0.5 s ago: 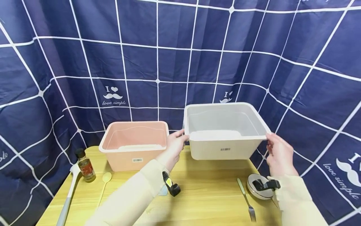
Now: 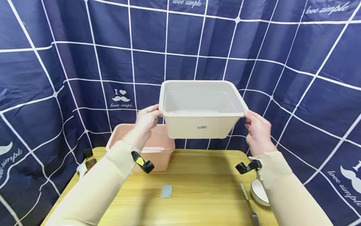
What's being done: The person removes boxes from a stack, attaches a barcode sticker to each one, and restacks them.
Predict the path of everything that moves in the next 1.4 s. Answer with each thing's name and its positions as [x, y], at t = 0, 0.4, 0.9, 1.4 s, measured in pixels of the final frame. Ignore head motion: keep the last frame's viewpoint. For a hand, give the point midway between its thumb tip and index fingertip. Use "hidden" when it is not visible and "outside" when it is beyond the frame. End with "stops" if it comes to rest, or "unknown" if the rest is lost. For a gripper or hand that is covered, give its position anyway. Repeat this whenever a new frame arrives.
white plastic bin: [201, 110] [164, 106] [142, 121] hidden
left hand: [166, 109] [128, 104] [107, 118] unknown
right hand: [251, 111] [210, 108] [184, 119] unknown

